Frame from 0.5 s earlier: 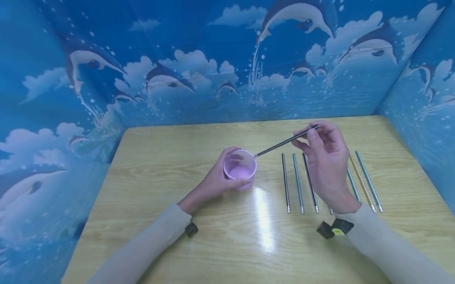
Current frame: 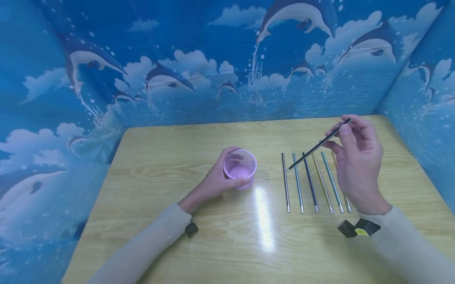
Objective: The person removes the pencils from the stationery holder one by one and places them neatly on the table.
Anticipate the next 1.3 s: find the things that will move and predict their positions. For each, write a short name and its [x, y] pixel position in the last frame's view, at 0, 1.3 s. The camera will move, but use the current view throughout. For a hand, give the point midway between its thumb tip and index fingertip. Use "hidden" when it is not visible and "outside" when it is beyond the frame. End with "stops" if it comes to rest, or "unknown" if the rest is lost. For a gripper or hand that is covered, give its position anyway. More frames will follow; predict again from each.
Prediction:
black pencil: [320, 144] [371, 172]
right hand: [341, 122] [364, 138]

